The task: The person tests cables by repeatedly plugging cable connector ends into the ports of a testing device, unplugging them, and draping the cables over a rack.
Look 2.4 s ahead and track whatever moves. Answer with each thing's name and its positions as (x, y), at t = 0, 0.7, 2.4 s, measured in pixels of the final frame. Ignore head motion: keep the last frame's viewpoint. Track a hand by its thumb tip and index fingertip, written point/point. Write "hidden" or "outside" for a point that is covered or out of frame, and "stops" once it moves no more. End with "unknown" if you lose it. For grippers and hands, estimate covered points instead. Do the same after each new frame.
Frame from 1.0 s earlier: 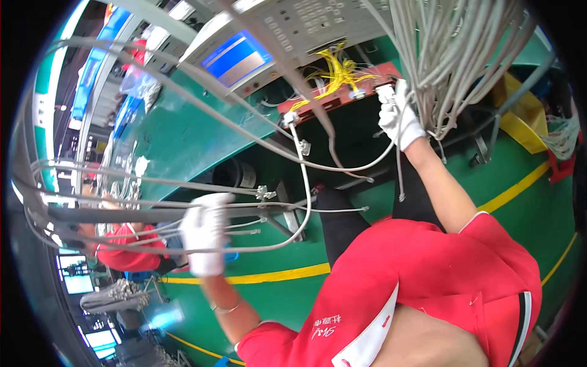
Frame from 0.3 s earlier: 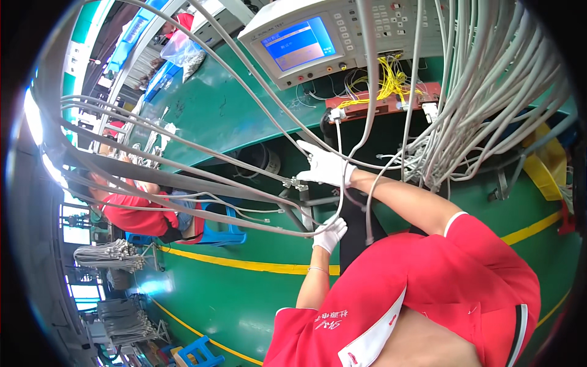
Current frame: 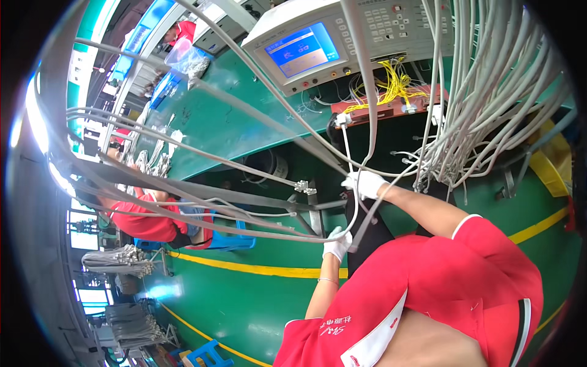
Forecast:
grey cable with white connectors: (280, 236) (333, 217) (228, 104)
grey cable with white connectors: (261, 117) (285, 109) (301, 70)
left hand: (337, 226)/(339, 226) (345, 116)/(354, 125) (67, 150)/(50, 137)
right hand: (346, 183)/(346, 186) (429, 115)/(444, 89) (412, 131)/(402, 130)

